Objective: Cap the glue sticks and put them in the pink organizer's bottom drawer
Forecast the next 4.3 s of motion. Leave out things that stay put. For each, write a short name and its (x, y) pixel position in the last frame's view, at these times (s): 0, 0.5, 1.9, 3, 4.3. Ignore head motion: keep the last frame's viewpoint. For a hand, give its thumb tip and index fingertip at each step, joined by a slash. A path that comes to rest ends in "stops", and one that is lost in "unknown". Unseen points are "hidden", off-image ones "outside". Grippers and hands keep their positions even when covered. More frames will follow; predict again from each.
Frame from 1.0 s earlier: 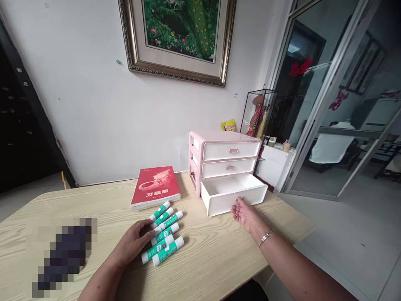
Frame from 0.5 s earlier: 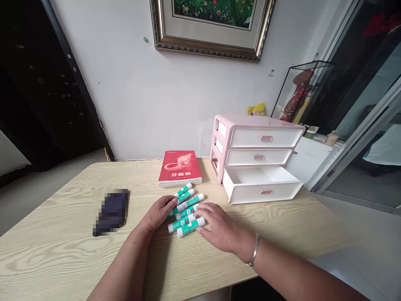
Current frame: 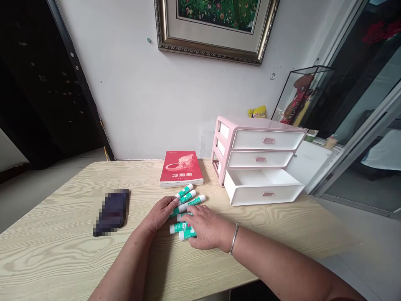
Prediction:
bunch of green and white glue sticks: (184, 227) (188, 228) (243, 181) (246, 181) (246, 181)
bunch of green and white glue sticks: (187, 197) (187, 197) (187, 197) (181, 200) (236, 169)
left hand: (179, 198)/(180, 202) (180, 200)/(181, 203) (179, 198)/(180, 206) (171, 193)/(174, 201) (180, 201)/(178, 210)
right hand: (191, 239)/(182, 223) (197, 238)/(193, 228) (250, 186)/(245, 183) (191, 207)/(178, 194) (244, 178)/(233, 168)

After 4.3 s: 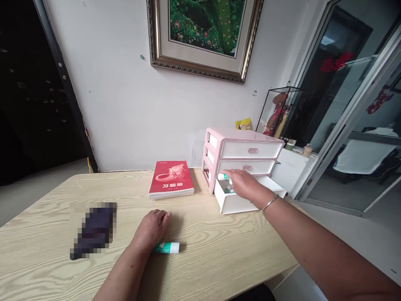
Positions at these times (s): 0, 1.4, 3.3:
white bottom drawer of pink organizer: (246, 196) (246, 196) (241, 185)
bunch of green and white glue sticks: (225, 177) (242, 180) hidden
right hand: (232, 186)/(223, 176) (173, 245)/(176, 239) (230, 184)/(251, 181)

